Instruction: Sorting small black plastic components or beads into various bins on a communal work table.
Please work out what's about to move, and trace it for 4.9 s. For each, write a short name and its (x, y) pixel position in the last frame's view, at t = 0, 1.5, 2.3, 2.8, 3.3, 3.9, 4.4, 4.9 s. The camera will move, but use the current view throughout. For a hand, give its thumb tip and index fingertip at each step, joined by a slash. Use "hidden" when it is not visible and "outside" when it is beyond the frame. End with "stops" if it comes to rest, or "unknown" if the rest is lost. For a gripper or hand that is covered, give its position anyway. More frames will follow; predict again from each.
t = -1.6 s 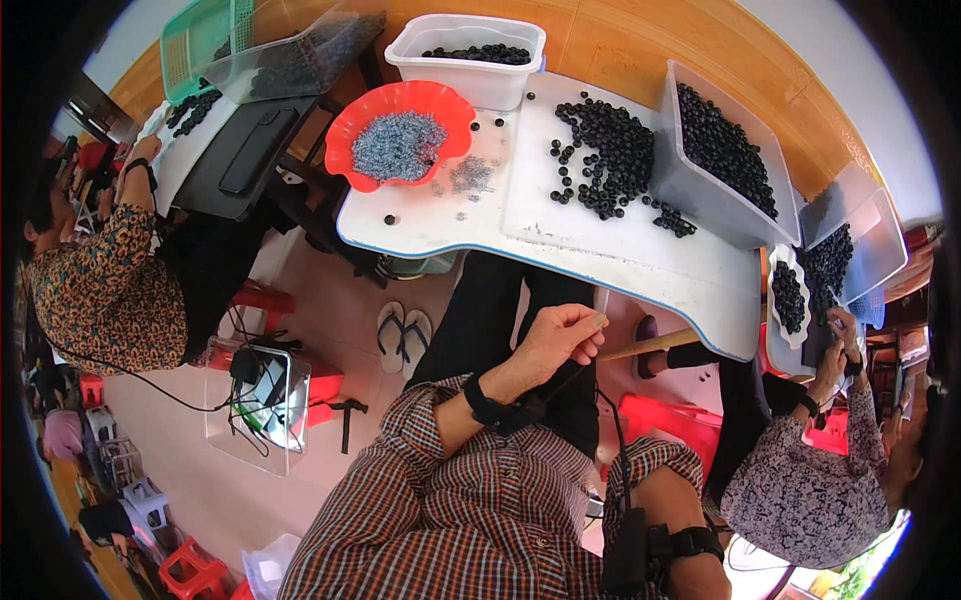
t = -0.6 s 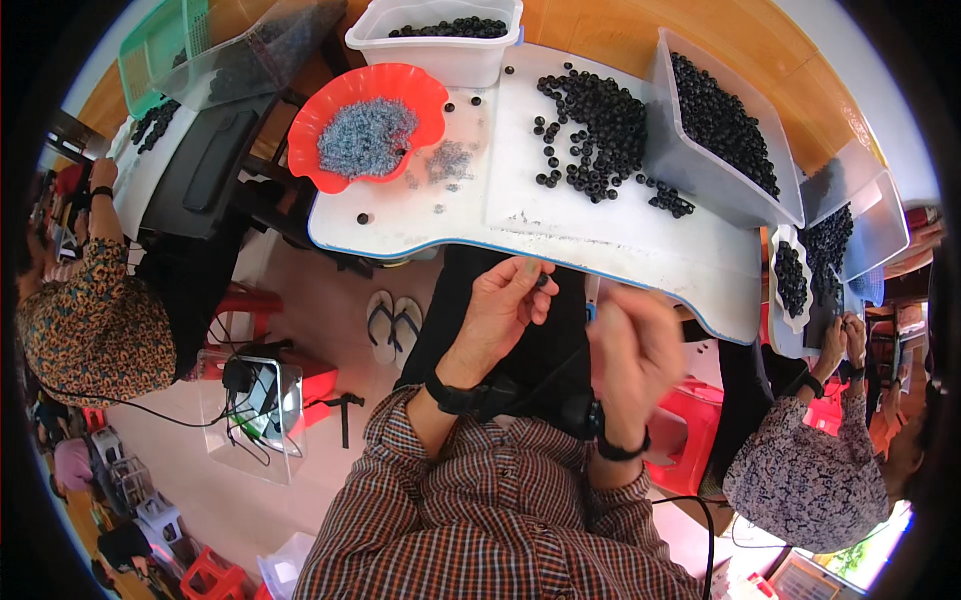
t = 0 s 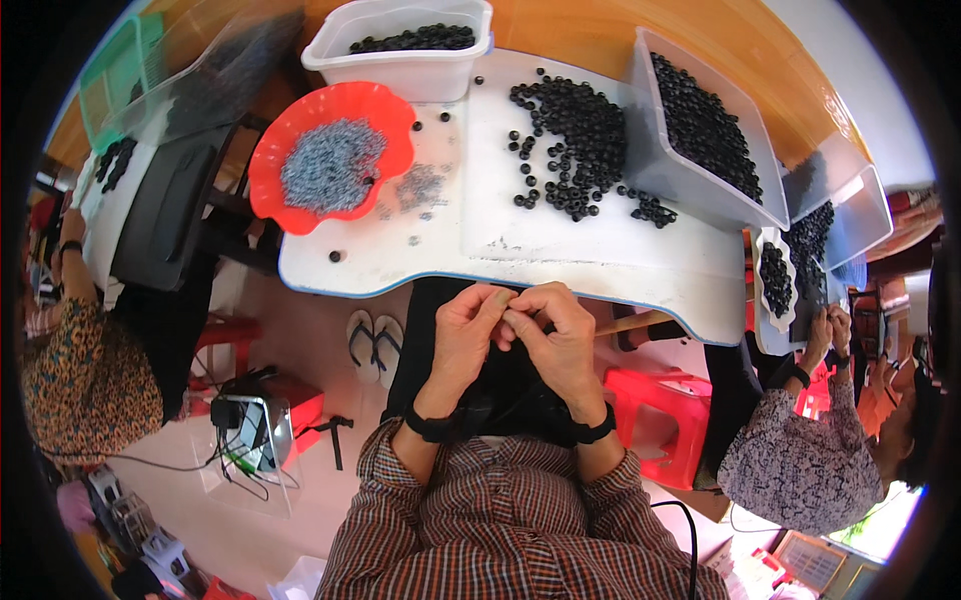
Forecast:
black round plastic bead: hidden hidden hidden (630, 227) (605, 237) (533, 292) (523, 295) (518, 289)
left hand: (501, 291)/(512, 296) (490, 287)/(506, 292) (502, 288)/(518, 295) (504, 289)/(520, 298) (518, 285)/(534, 291) (520, 289)/(533, 278) (513, 287)/(527, 284) (505, 278)/(521, 280)
right hand: (515, 311)/(520, 305) (534, 227)/(537, 222) (635, 224)/(637, 208) (631, 233)/(636, 226) (611, 246)/(615, 236) (542, 298)/(546, 293) (532, 295)/(534, 288) (529, 298)/(533, 288)

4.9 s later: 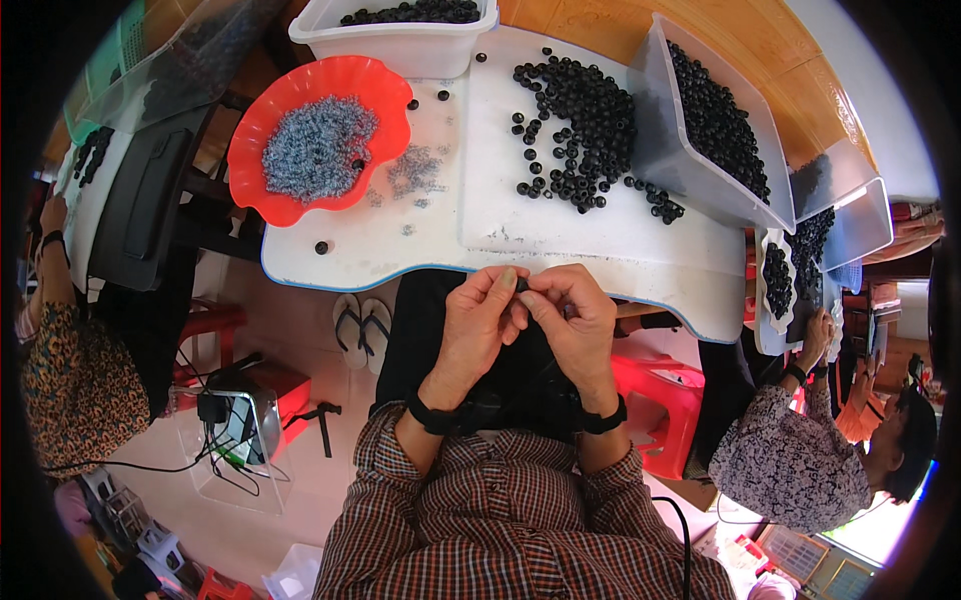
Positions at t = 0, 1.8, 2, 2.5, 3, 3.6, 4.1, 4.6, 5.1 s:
black round plastic bead: (521, 283) (512, 288) (514, 296) (508, 285) (503, 284) (497, 285) (492, 286) (492, 282) (482, 282)
small black plastic cap: hidden hidden hidden hidden hidden hidden (522, 277) (516, 226) (518, 233)
left hand: (507, 272)/(524, 274) (503, 284)/(507, 289) (506, 287)/(511, 292) (497, 276)/(507, 281) (491, 273)/(501, 277) (496, 278)/(503, 280) (481, 274)/(494, 272) (475, 272)/(496, 268) (465, 271)/(485, 268)
right hand: (532, 294)/(538, 284) (514, 301)/(523, 299) (515, 308)/(530, 304) (511, 297)/(518, 286) (513, 288)/(518, 277) (509, 298)/(516, 290) (522, 285)/(532, 278) (527, 235)/(528, 227) (527, 243)/(528, 229)

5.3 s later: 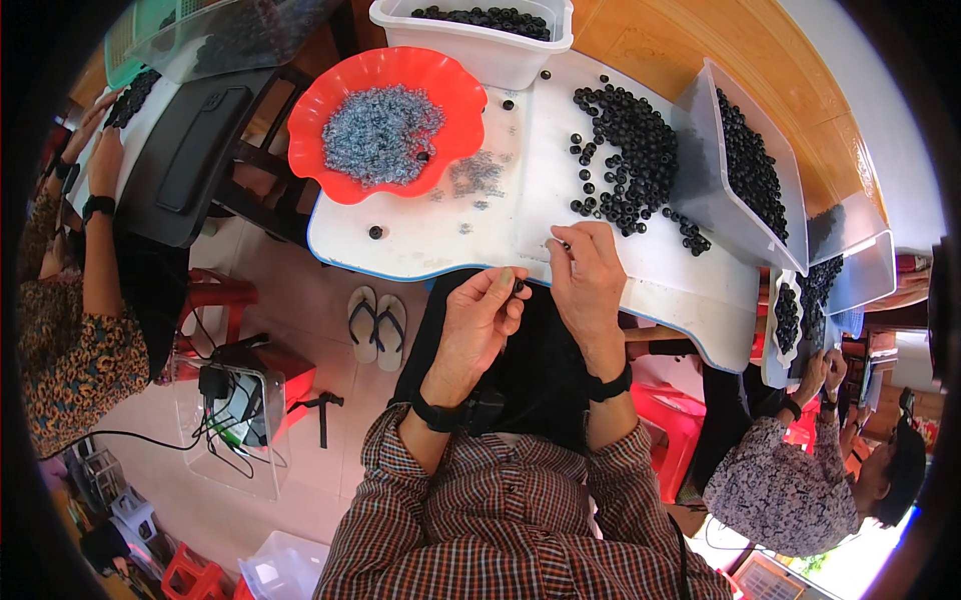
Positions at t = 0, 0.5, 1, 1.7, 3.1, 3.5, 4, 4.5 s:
black round plastic bead: (518, 285) (496, 279) (492, 276) (506, 286) (531, 298) (524, 296) stops
tiny metal spring: hidden (505, 198) (511, 215) hidden hidden (525, 306) (521, 304) hidden
left hand: (504, 273)/(522, 272) (479, 267)/(498, 266) (476, 268)/(493, 265) (495, 276)/(509, 272) (522, 291)/(533, 290) (510, 284)/(526, 286) (508, 284)/(526, 286) (502, 280)/(521, 280)
right hand: (557, 244)/(560, 233) (510, 205)/(513, 192) (518, 220)/(522, 215) (522, 295)/(527, 288) (544, 304)/(552, 300) (539, 297)/(539, 297) (535, 295)/(536, 297) (565, 267)/(569, 263)

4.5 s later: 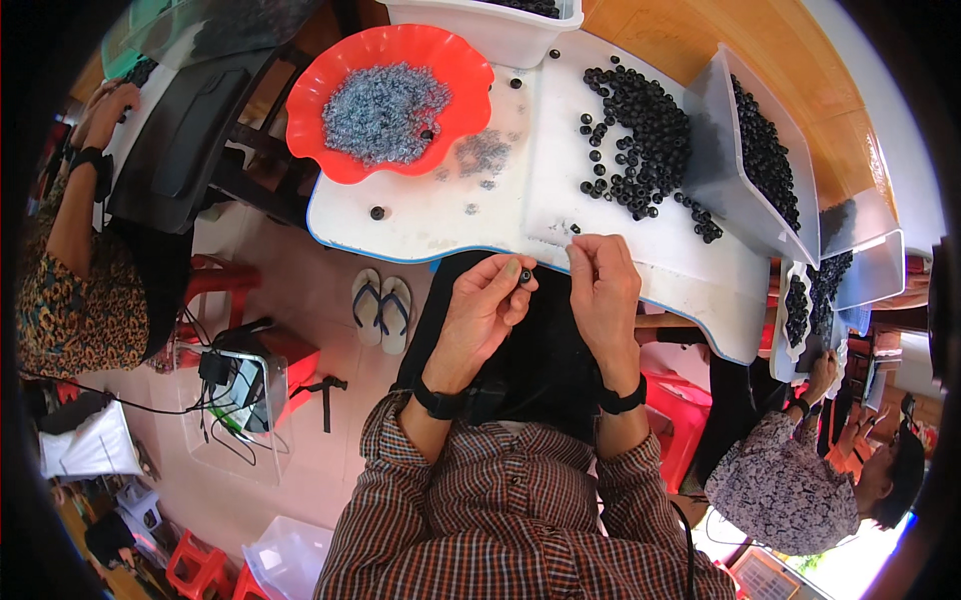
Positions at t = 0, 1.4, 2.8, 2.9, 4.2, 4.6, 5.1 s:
black round plastic bead: (526, 276) (541, 276) hidden hidden hidden hidden (548, 33)
small black plastic cap: (575, 228) (553, 276) hidden hidden hidden hidden hidden
left hand: (509, 262)/(529, 263) (523, 263)/(542, 263) (529, 282)/(537, 268) (530, 282)/(537, 269) (531, 275)/(550, 263) (544, 248)/(565, 246) (538, 6)/(558, 35)
right hand: (574, 250)/(579, 246) (553, 286)/(552, 269) (546, 293)/(549, 278) (545, 293)/(548, 279) (526, 292)/(537, 264) (544, 265)/(551, 244) (550, 275)/(551, 262)

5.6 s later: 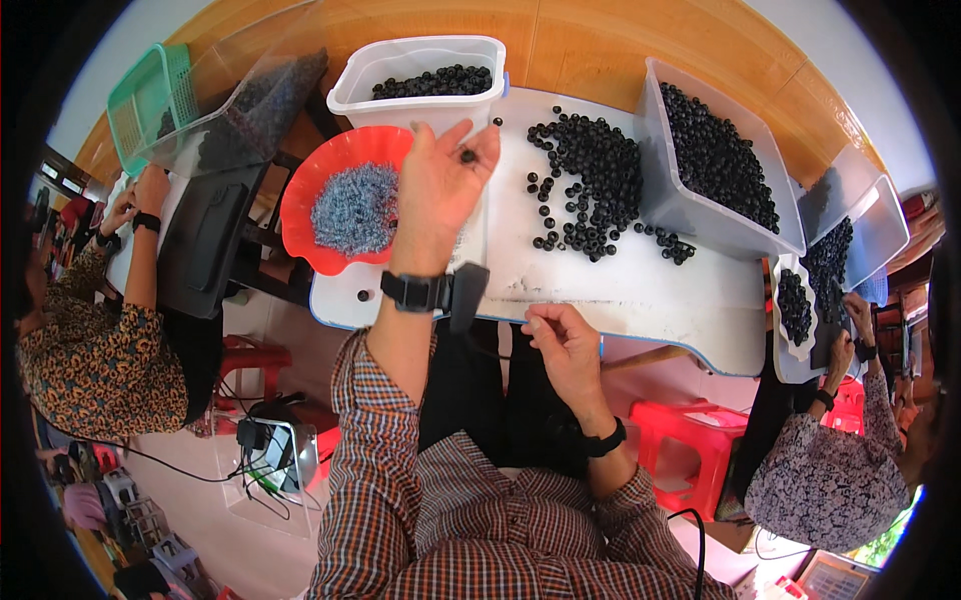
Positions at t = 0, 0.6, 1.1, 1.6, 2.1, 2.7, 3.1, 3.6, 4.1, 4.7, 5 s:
black round plastic bead: (467, 156) (489, 234) (508, 305) (502, 315) (460, 325) (455, 319) (464, 318) (479, 320) (481, 322) stops
tiny metal spring: hidden hidden hidden hidden hidden hidden (488, 266) (486, 315) hidden hidden hidden
left hand: (427, 124)/(474, 127) (483, 277)/(501, 270) (494, 296)/(516, 289) (488, 307)/(507, 301) (444, 316)/(463, 311) (438, 315)/(457, 308) (448, 315)/(467, 300) (463, 322)/(476, 304) (465, 321)/(478, 311) stops
right hand: (535, 322)/(532, 312) (572, 264)/(570, 249) (567, 252)/(570, 248) (549, 268)/(548, 258) (484, 260)/(480, 250) (474, 242)/(471, 235) (496, 270)/(496, 261) (498, 319)/(496, 310) (494, 325)/(491, 319) (501, 327)/(498, 317) (510, 325)/(508, 311)

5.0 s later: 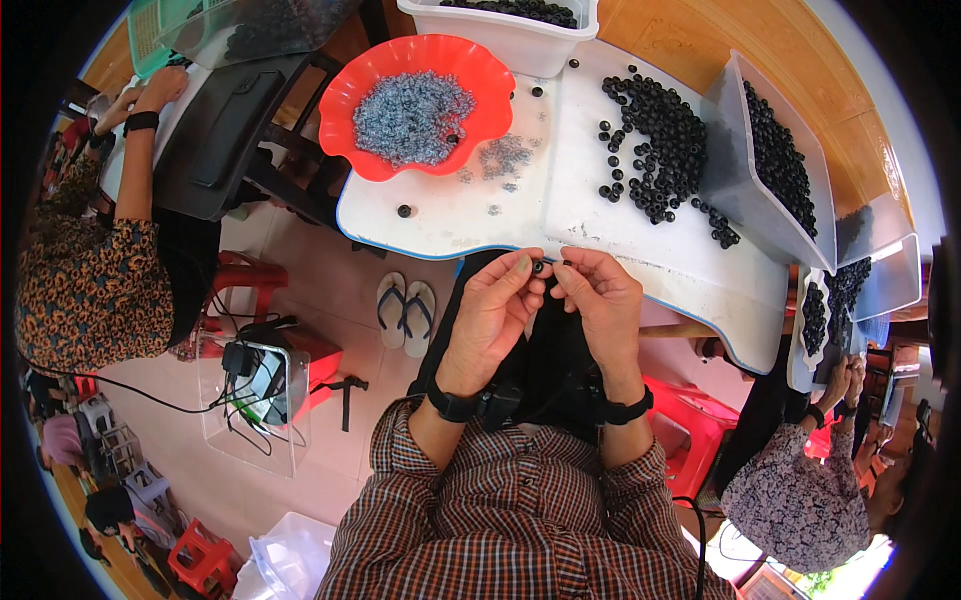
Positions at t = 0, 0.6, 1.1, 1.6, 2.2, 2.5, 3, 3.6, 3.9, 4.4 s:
black round plastic bead: (538, 265) (548, 272) (555, 273) (556, 273) (558, 281) (560, 278) (563, 276) (557, 284) (549, 282) (549, 277)
left hand: (521, 262)/(536, 252) (531, 266)/(548, 257) (538, 268)/(556, 260) (537, 269)/(554, 260) (541, 275)/(556, 265) (543, 275)/(556, 262) (552, 277)/(554, 259) (549, 278)/(554, 267) (535, 272)/(555, 266) (530, 265)/(556, 256)
right hand: (563, 270)/(562, 255) (572, 277)/(570, 258) (576, 279)/(571, 265) (566, 285)/(567, 267) (568, 289)/(572, 278) (567, 286)/(571, 275) (563, 286)/(569, 276) (566, 293)/(567, 284) (580, 291)/(581, 279) (578, 289)/(580, 279)

